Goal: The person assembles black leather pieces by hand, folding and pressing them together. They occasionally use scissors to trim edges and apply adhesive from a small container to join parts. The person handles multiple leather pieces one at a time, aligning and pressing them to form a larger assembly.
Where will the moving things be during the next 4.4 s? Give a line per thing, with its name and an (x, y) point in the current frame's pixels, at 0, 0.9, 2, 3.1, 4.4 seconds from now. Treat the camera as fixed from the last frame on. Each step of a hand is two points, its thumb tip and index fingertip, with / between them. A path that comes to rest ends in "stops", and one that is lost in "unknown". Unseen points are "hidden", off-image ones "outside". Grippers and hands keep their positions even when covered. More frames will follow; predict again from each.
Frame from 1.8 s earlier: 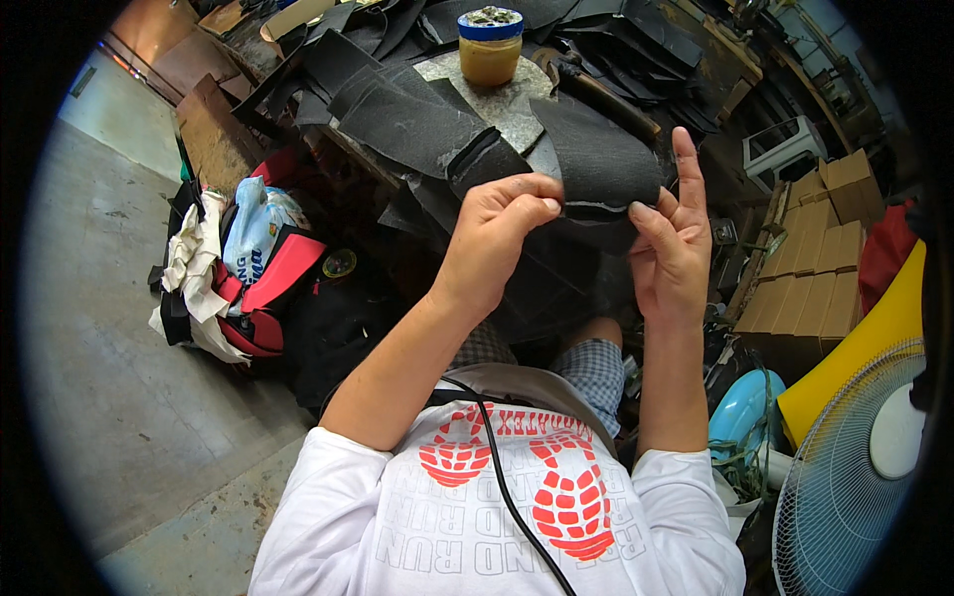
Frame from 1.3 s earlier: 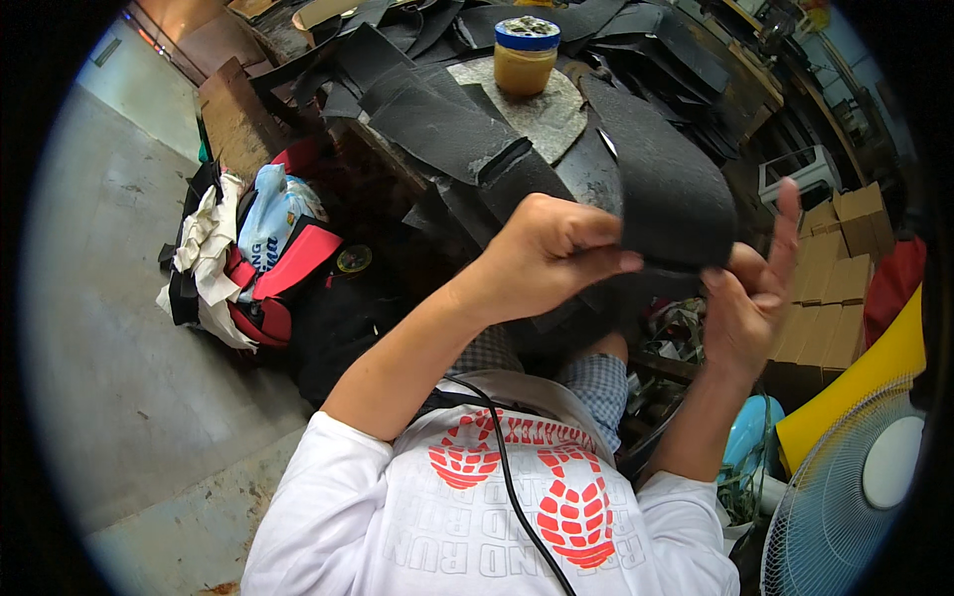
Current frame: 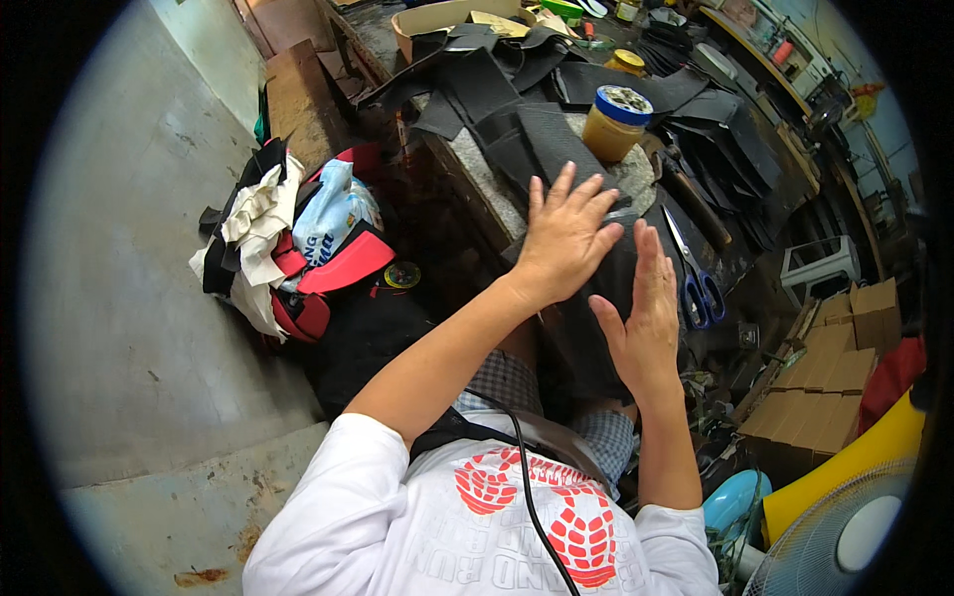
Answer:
black leather piece: (596, 231) (614, 216) stops
black leather piece: (455, 48) (432, 37) (671, 311) (651, 290) (647, 310)
left hand: (615, 227)/(607, 193) (409, 38)/(408, 33) (654, 311)/(649, 297) (642, 282)/(643, 277) (625, 324)/(615, 326)
right hand: (595, 298)/(641, 230) (590, 309)/(625, 240) (652, 328)/(730, 261) (654, 294)/(695, 249) (634, 221)/(660, 139)

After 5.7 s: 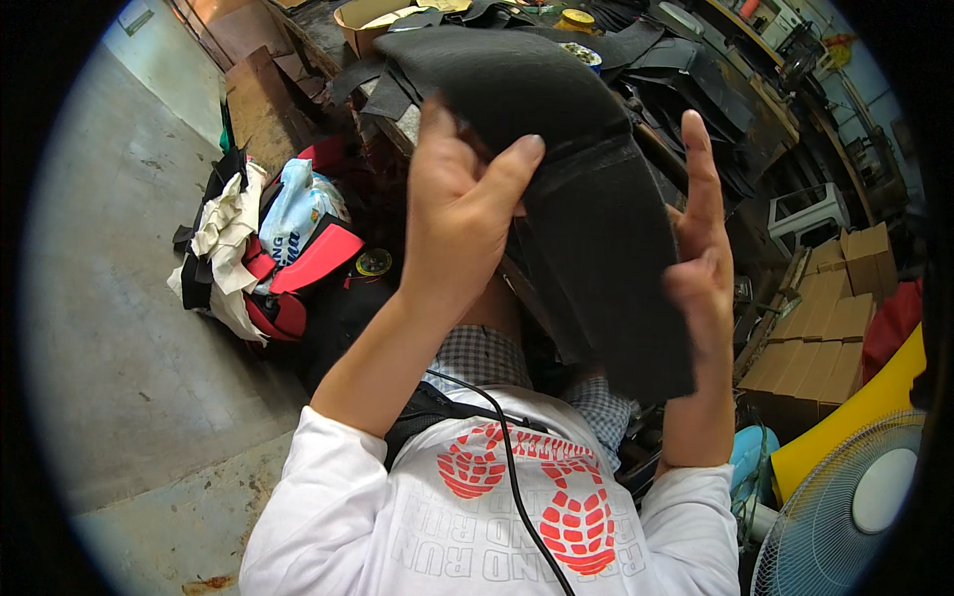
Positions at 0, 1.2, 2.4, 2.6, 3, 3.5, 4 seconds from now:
black leather piece: (584, 161) (565, 151) stops
black leather piece: hidden (418, 39) (418, 39) (418, 39) (430, 28) (498, 38) (605, 230)
left hand: (533, 144)/(499, 83) (436, 79)/(407, 79) (477, 106)/(400, 73) (406, 75)/(338, 58) (424, 33)/(417, 21) (477, 4)/outside (607, 239)/(607, 211)
right hand: (656, 246)/(688, 121) (567, 275)/(598, 203) (582, 275)/(585, 179) (596, 274)/(596, 186) (590, 278)/(587, 194) (597, 264)/(655, 159) (622, 250)/(672, 175)

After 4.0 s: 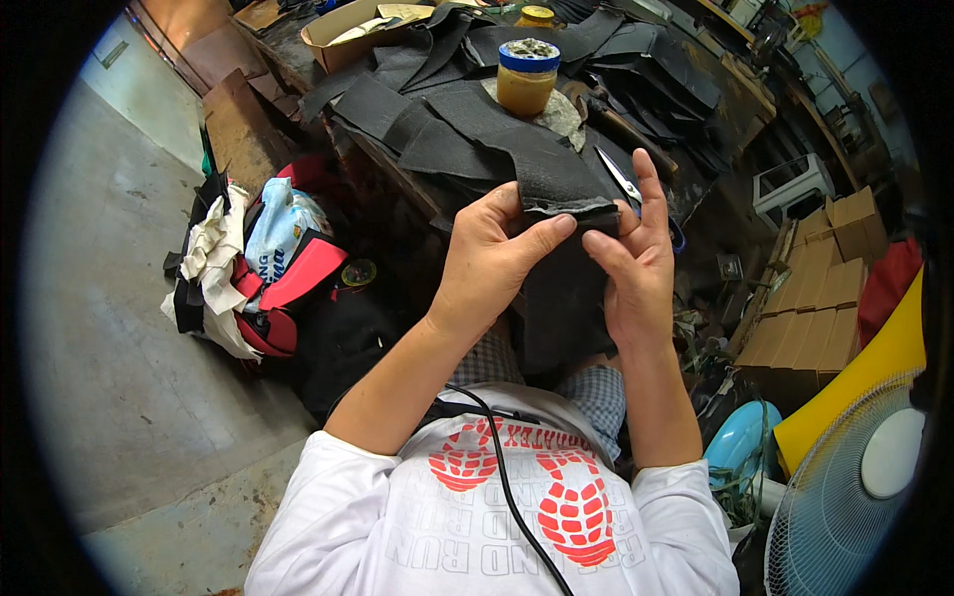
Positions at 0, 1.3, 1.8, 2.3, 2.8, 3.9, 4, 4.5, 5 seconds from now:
black leather piece: (569, 216) (570, 275) (535, 164) (473, 125) stops
black leather piece: (444, 42) (444, 42) (444, 42) (444, 42) (445, 4) (559, 221) (557, 222) (557, 241) (568, 232)
left hand: (571, 224)/(570, 197) (538, 255)/(557, 258) (508, 146)/(421, 77) (482, 85)/(471, 92) (395, 31)/(405, 2) (542, 217)/(534, 209) (546, 214)/(544, 201) (534, 249)/(551, 222) (544, 234)/(540, 244)
right hand: (588, 234)/(635, 156) (602, 295)/(641, 190) (586, 199)/(650, 113) (539, 224)/(574, 145) (535, 226)/(567, 151) (570, 241)/(620, 150) (563, 246)/(616, 152) (574, 247)/(608, 161) (592, 248)/(623, 161)

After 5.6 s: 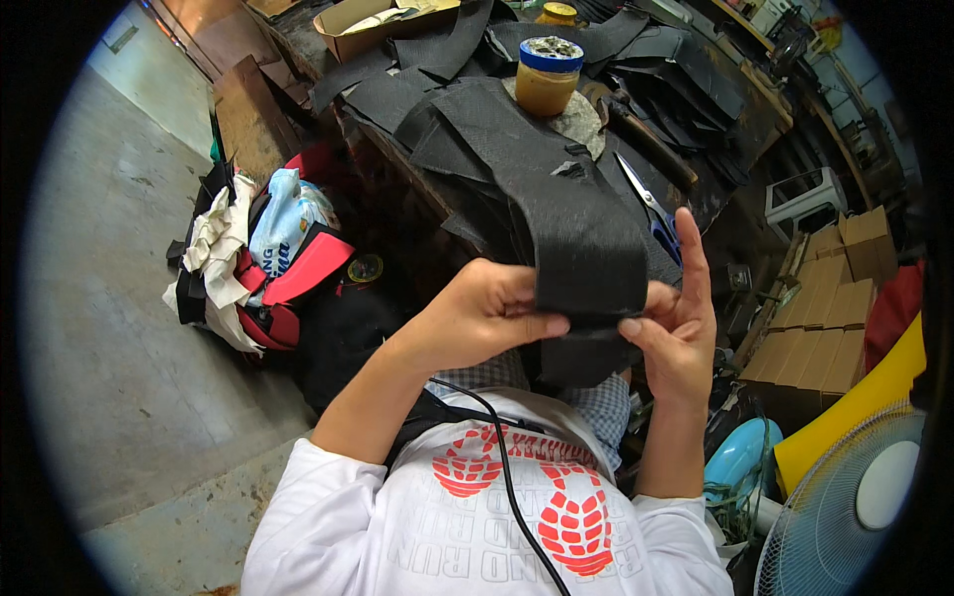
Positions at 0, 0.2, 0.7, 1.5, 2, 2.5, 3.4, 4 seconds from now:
black leather piece: (590, 316) (595, 304) (551, 180) (494, 138) stops
black leather piece: (459, 40) (459, 40) (459, 40) (459, 40) outside (582, 219) (581, 241) (580, 244)
left hand: (566, 325)/(582, 293) (546, 320)/(564, 277) (522, 152)/(451, 71) (461, 62)/(447, 41) outside (582, 299)/(557, 226) (541, 231)/(555, 232) (545, 247)/(551, 237)
right hand: (618, 323)/(674, 216) (618, 308)/(666, 215) (627, 232)/(642, 149) (553, 258)/(589, 177) (650, 212)/(669, 126) (611, 200)/(684, 139) (612, 255)/(635, 174) (604, 257)/(640, 178)

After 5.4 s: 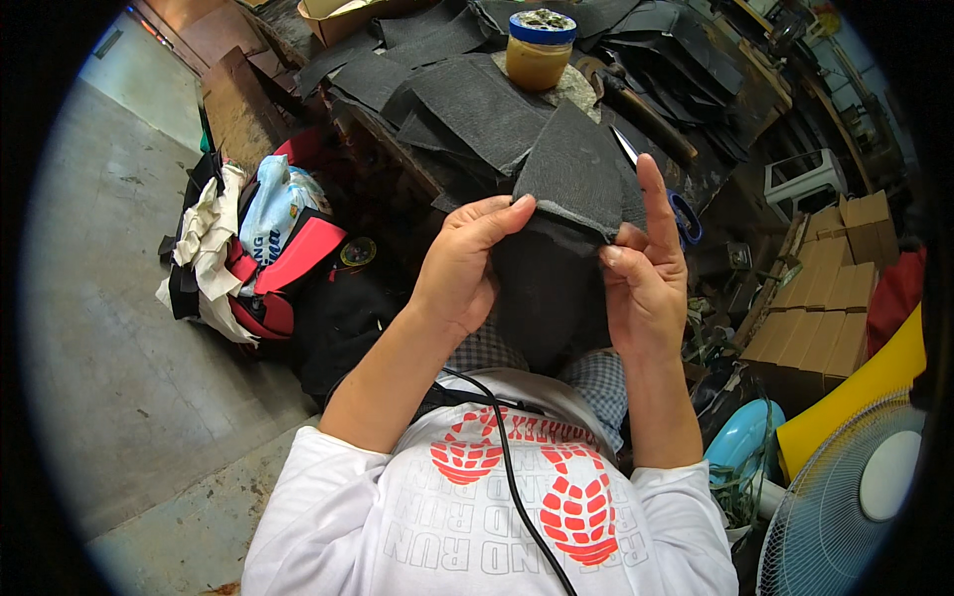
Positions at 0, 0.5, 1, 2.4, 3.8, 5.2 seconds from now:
black leather piece: (566, 221) (540, 166) (558, 147) (557, 155) stops
black leather piece: (334, 63) (334, 63) (334, 63) outside (588, 237) (588, 238)
left hand: (517, 200)/(542, 204) (491, 172)/(506, 143) (439, 84)/(356, 57) outside (577, 238)/(577, 214) (572, 236)/(574, 222)
right hand: (603, 258)/(641, 166) (562, 300)/(639, 180) (646, 234)/(663, 149) (547, 242)/(584, 151) (615, 242)/(654, 159) (595, 250)/(643, 158)

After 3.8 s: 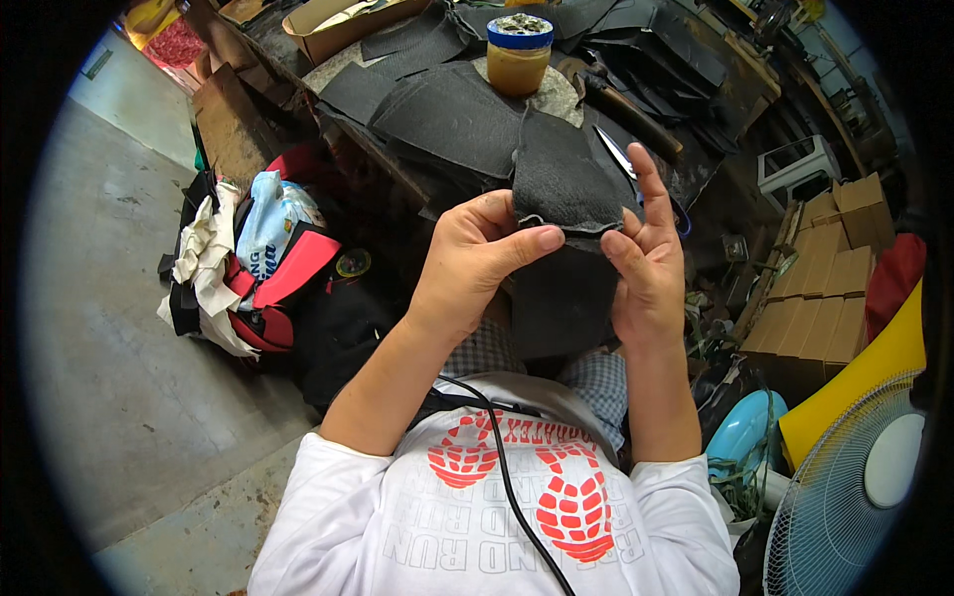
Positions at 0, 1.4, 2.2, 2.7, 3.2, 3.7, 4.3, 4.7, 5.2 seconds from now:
black leather piece: (569, 231) (569, 232) (591, 255) (539, 260) (541, 180) (520, 168) stops
black leather piece: (358, 91) (358, 91) (358, 91) (358, 91) (358, 91) (358, 91) (358, 91) (357, 72) (334, 93)
black leather piece: (410, 36) (410, 36) (410, 36) (410, 36) (410, 36) (410, 36) (410, 36) (410, 36) (437, 16)
left hand: (557, 233)/(557, 209) (554, 231)/(556, 217) (567, 252)/(585, 246) (509, 146)/(495, 94) (559, 159)/(542, 107) (470, 69)/(453, 55) (375, 80)/(345, 65) (343, 55)/(334, 52) (453, 46)/(425, 5)
right hand: (597, 234)/(634, 150) (577, 243)/(623, 150) (626, 279)/(688, 169) (601, 313)/(639, 174) (576, 207)/(603, 131) (539, 232)/(572, 147) (542, 229)/(572, 146) (542, 227)/(574, 143) (538, 231)/(580, 133)

